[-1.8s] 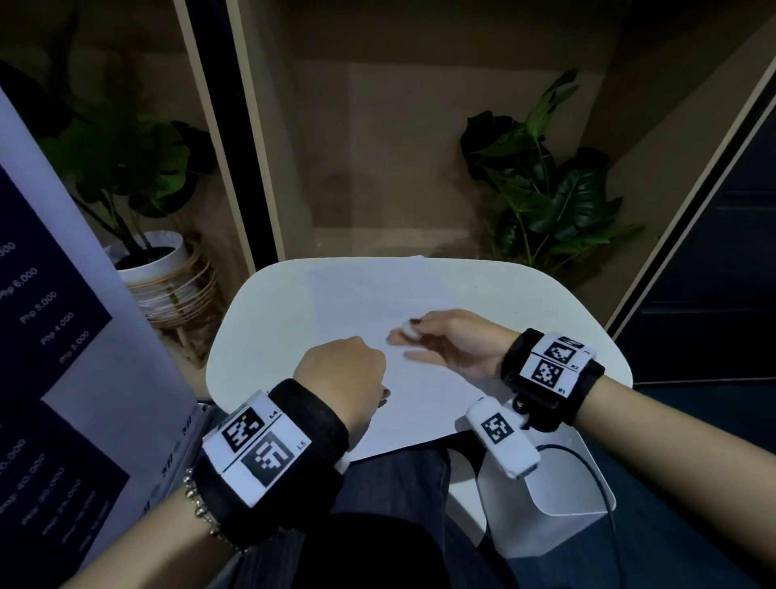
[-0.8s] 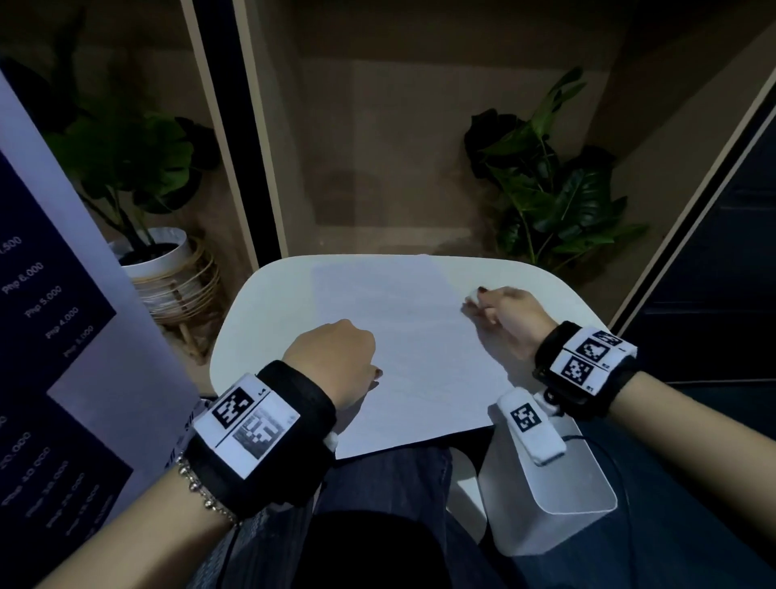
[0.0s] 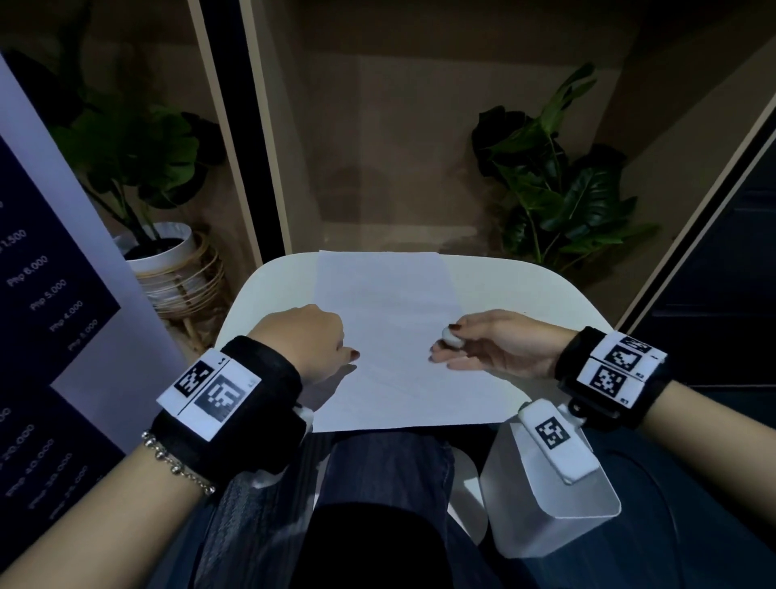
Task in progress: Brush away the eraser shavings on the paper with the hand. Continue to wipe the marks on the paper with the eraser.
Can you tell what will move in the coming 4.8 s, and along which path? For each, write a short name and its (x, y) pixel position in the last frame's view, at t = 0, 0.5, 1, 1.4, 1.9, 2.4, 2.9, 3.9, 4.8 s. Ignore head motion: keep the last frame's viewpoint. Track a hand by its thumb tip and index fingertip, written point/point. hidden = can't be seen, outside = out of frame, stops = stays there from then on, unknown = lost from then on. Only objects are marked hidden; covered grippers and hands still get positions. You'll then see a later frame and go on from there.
white sheet of paper: (390, 330) (380, 320) (377, 319) (378, 320) (373, 330) (366, 333) stops
small white eraser: (451, 338) (460, 298) (451, 322) (434, 347) (395, 319) (372, 318) (379, 337) (370, 322) (374, 312)
left hand: (355, 347)/(331, 357) (338, 346)/(312, 349) (339, 344)/(314, 348) (341, 344)/(316, 350) (364, 371)/(345, 339) (381, 362)/(359, 326) (386, 379)/(358, 316) stops
right hand: (451, 324)/(451, 336) (460, 295)/(465, 305) (452, 318)/(460, 329) (433, 337)/(443, 347) (396, 317)/(402, 322) (379, 319)/(377, 316) (383, 334)/(376, 336) (374, 320)/(370, 321) (379, 306)/(375, 310)

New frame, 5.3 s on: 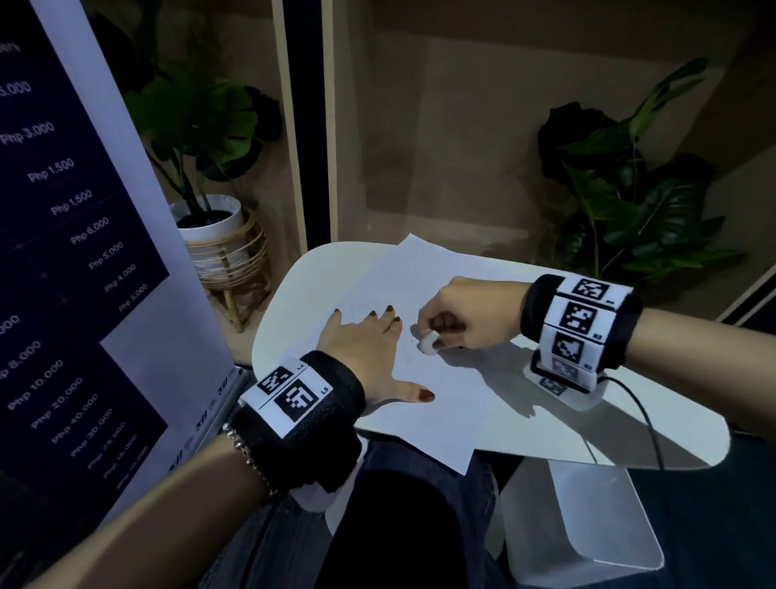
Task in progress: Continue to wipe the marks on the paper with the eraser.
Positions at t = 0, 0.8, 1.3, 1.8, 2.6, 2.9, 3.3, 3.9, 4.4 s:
small white eraser: (428, 342) (424, 327) (448, 353) (428, 333) (443, 380) (440, 388) (445, 366) (436, 366) (425, 321)
left hand: (433, 390)/(401, 312) (438, 392)/(416, 317) (439, 391)/(414, 317) (437, 392)/(411, 315) (443, 410)/(428, 323) (444, 410)/(427, 323) (443, 410)/(426, 324) (443, 409)/(423, 325) (442, 405)/(399, 311)
right hand: (432, 339)/(429, 344) (421, 328)/(418, 328) (451, 353)/(445, 355) (428, 330)/(424, 330) (443, 381)/(442, 380) (448, 380)/(434, 384) (455, 359)/(441, 367) (436, 361)/(431, 363) (426, 319)/(423, 317)

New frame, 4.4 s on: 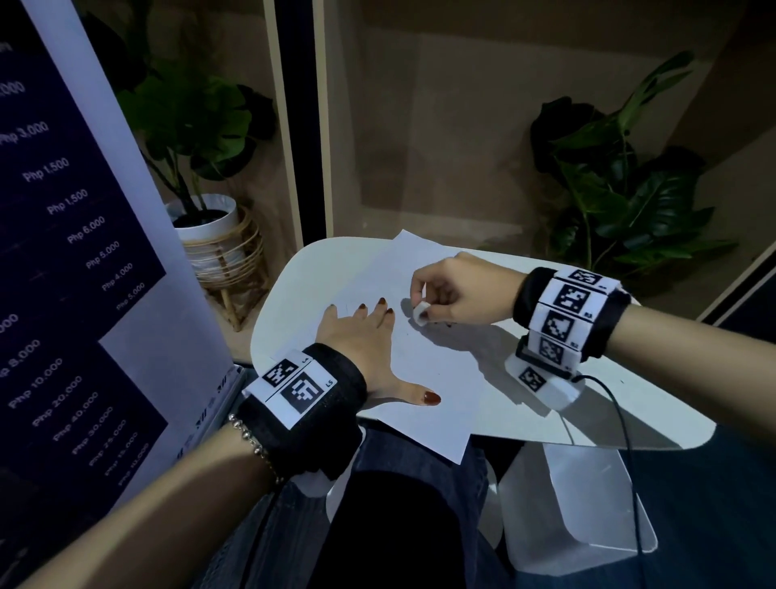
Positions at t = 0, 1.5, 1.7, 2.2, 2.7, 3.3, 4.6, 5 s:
small white eraser: (420, 312) (418, 319) (402, 303) (400, 311) (398, 320) (414, 357) (385, 303) (390, 326)
left hand: (437, 393)/(394, 304) (428, 383)/(388, 304) (416, 368)/(386, 304) (416, 370)/(376, 302) (413, 373)/(375, 302) (415, 376)/(375, 302) (416, 387)/(370, 301) (415, 389)/(370, 303)
right hand: (420, 310)/(418, 308) (420, 319)/(418, 318) (401, 302)/(402, 300) (401, 308)/(401, 308) (399, 319)/(400, 318) (415, 358)/(414, 355) (383, 305)/(388, 301) (392, 329)/(393, 325)

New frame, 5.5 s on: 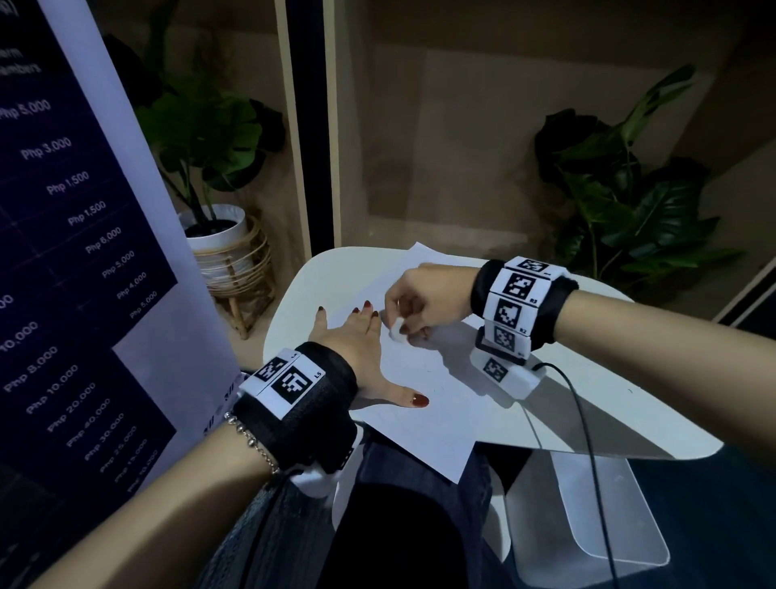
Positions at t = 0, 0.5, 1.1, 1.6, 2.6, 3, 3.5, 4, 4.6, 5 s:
white sheet of paper: (412, 345) (412, 345) (412, 345) (412, 345) (431, 330) (422, 330) stops
small white eraser: (398, 328) (406, 348) (415, 362) (435, 383) (503, 349) (474, 375) (486, 363) (473, 366) (484, 368) (467, 371)
left hand: (424, 396)/(380, 312) (423, 397)/(377, 311) (426, 406)/(376, 310) (425, 406)/(375, 311) (443, 391)/(414, 327) (449, 389)/(430, 327) (456, 394)/(439, 332) (460, 398)/(452, 339) (466, 398)/(458, 342) (465, 400)/(457, 343)
right hand: (401, 328)/(398, 326) (409, 351)/(403, 350) (417, 362)/(408, 360) (440, 375)/(433, 379) (509, 351)/(500, 347) (475, 373)/(478, 379) (485, 357)/(491, 363) (474, 361)/(480, 368) (485, 362)/(489, 369) (468, 370)/(474, 376)

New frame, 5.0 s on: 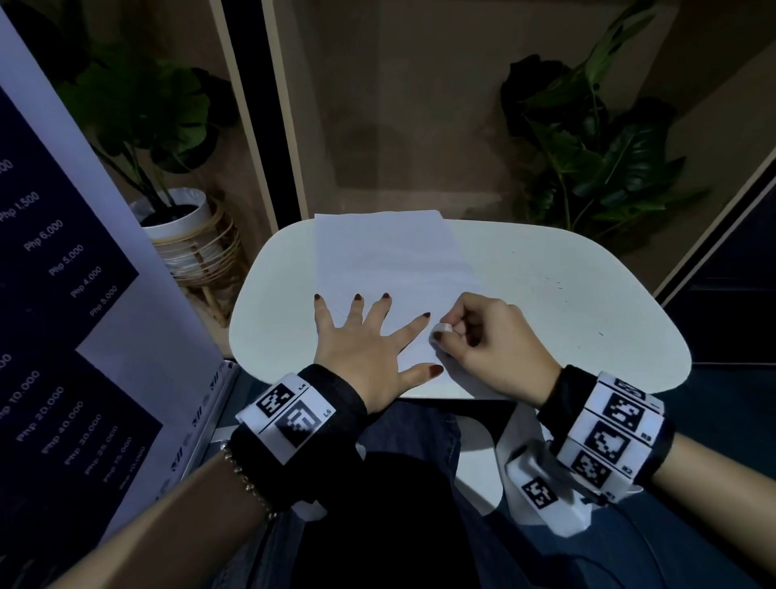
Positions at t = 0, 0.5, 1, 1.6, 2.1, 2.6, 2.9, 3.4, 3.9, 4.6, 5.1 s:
small white eraser: (440, 333) (445, 324) (440, 327) (436, 328) (433, 359) (438, 337) (439, 337) (438, 349) (452, 328) (444, 348) (451, 338)
left hand: (440, 361)/(430, 306) (440, 363)/(427, 306) (439, 364)/(425, 306) (438, 368)/(424, 307) (437, 375)/(423, 312) stops
right hand: (441, 332)/(448, 337) (445, 319)/(451, 324) (438, 324)/(441, 329) (435, 329)/(434, 329) (434, 354)/(432, 353) (440, 337)/(439, 336) (440, 336)/(437, 335) (439, 345)/(437, 346) (451, 327)/(449, 328) (444, 349)/(443, 348) (456, 337)/(452, 338)

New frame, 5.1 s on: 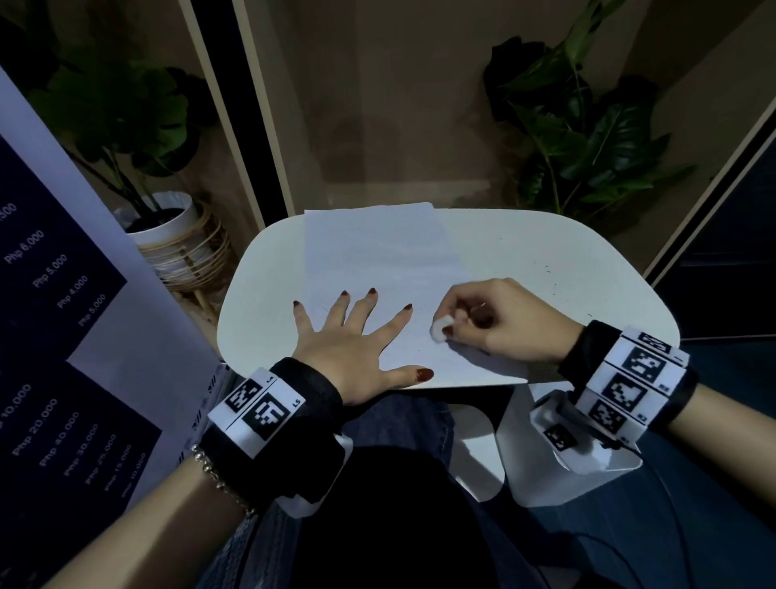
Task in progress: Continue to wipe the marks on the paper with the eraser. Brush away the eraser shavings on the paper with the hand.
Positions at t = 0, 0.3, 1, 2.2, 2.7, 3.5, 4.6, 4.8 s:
small white eraser: (441, 328) (437, 341) (441, 331) (439, 348) (456, 274) (435, 290) (485, 255) (442, 268)
left hand: (429, 369)/(411, 304) (428, 369)/(411, 305) (427, 370)/(410, 305) (428, 370)/(411, 305) (409, 361)/(385, 286) (360, 339)/(364, 296) (373, 344)/(366, 298) (373, 344)/(366, 297)
right hand: (445, 326)/(442, 327) (441, 339)/(437, 340) (447, 330)/(441, 330) (443, 349)/(440, 344) (457, 277)/(451, 277) (433, 297)/(423, 303) (481, 255)/(482, 256) (439, 273)/(436, 270)

